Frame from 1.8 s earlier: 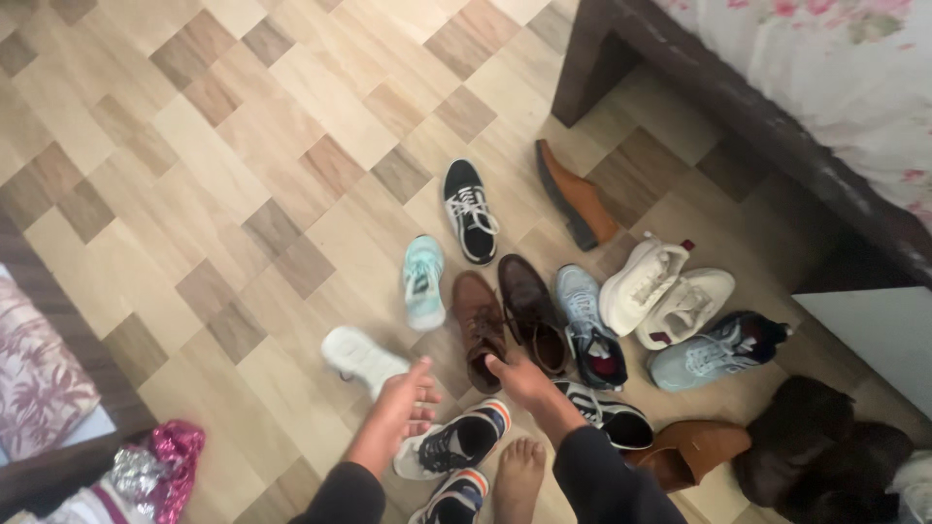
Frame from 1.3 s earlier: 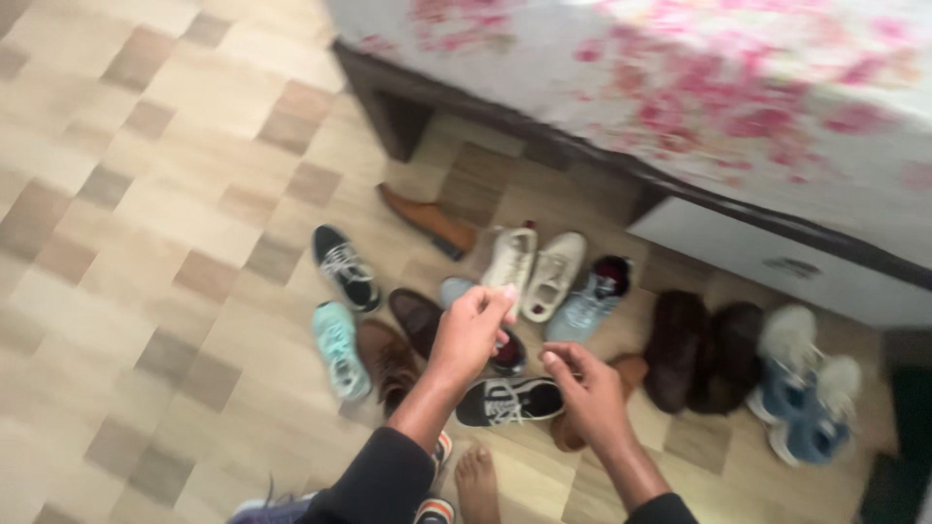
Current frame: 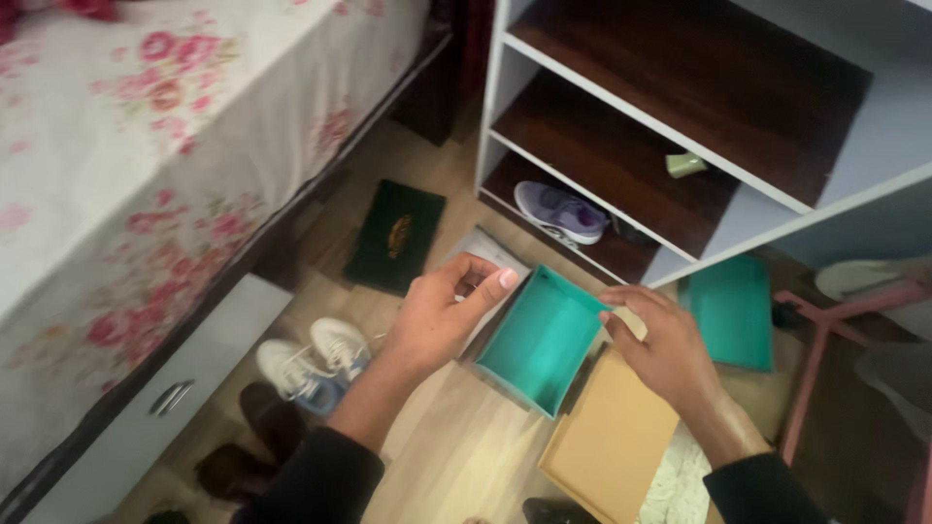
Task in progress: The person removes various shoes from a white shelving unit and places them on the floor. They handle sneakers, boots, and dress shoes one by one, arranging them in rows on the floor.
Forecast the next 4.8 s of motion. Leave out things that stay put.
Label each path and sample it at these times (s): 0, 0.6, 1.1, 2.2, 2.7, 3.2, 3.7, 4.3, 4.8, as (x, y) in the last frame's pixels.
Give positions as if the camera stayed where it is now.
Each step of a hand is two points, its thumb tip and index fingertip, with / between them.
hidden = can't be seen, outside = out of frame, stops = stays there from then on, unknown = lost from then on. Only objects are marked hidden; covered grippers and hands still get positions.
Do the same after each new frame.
pale green heeled sandal: (686, 164) (686, 164) (682, 169) (598, 167) (584, 181) (493, 239) (339, 336) (376, 348) (376, 348)
grey running shoe: hidden hidden hidden (657, 188) (661, 193) (593, 198) (374, 328) (407, 342) (407, 342)
left hand: (513, 276)/(502, 282) (597, 198)/(578, 203) (607, 184)/(591, 188) (600, 167)/(598, 151) (585, 179)/(587, 159) (486, 251)/(471, 213) (344, 353)/(322, 324) (397, 312)/(367, 295) (543, 257)/(548, 236)
right hand: (607, 317)/(607, 296) (664, 201)/(712, 162) (680, 158)/(694, 152) (653, 193)/(669, 179) (668, 184)/(707, 168) (636, 213)/(629, 204) (407, 343)/(401, 349) (482, 311)/(478, 310) (629, 246)/(655, 227)

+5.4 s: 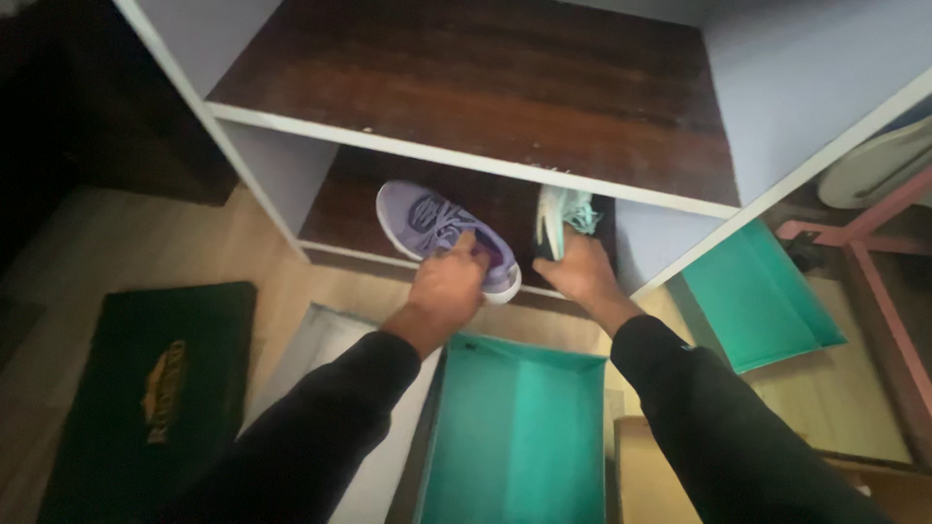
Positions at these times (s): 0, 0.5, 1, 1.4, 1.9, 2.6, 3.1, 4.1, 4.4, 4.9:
purple sneaker: (444, 237) (297, 282) outside outside outside outside stops
mint green sneaker: (565, 215) (465, 254) outside outside outside outside stops
left hand: (479, 295)/(481, 262) (337, 436)/(299, 392) outside unknown
right hand: (535, 264)/(549, 234) (478, 370)/(443, 330) outside unknown

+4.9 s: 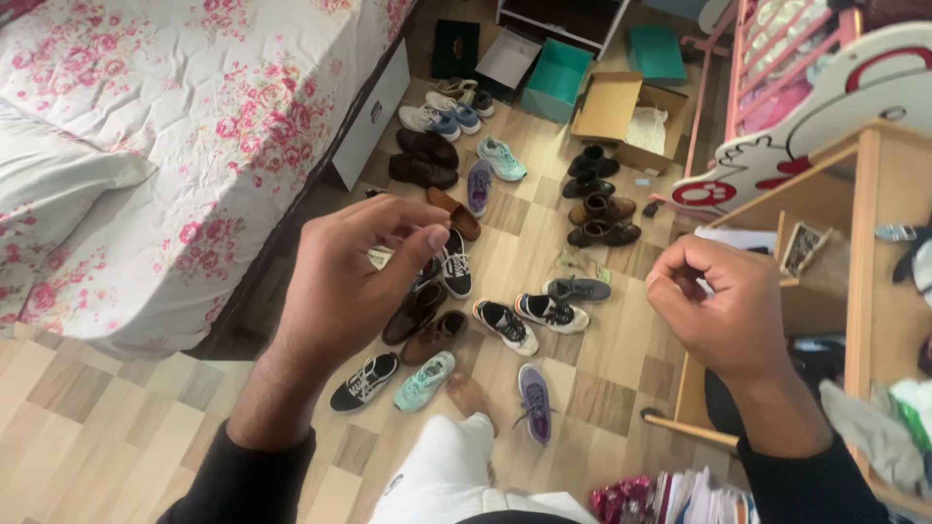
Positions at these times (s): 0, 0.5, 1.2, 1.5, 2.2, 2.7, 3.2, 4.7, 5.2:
white and black sneaker with orange heel: (505, 326) (505, 326) (505, 326) (505, 326) (505, 326) (505, 326) (533, 310) (533, 219) (531, 158)
white and black sneaker with orange heel: (552, 313) (552, 313) (552, 313) (552, 313) (552, 313) (552, 313) (576, 290) (587, 228) (605, 165)
left hand: (441, 228)/(440, 212) (427, 319)/(410, 318) (444, 322)/(416, 332) (460, 337)/(440, 340) (550, 340)/(540, 333) (528, 317)/(524, 313) (514, 295)/(514, 285) (513, 233)/(523, 241) (513, 171)/(520, 181)
right hand: (657, 272)/(661, 279) (625, 347)/(669, 392) (637, 367)/(677, 414) (630, 373)/(665, 415) (652, 381)/(674, 407) (582, 334)/(590, 340) (545, 290)/(547, 284) (581, 259)/(591, 252) (599, 215)/(608, 204)

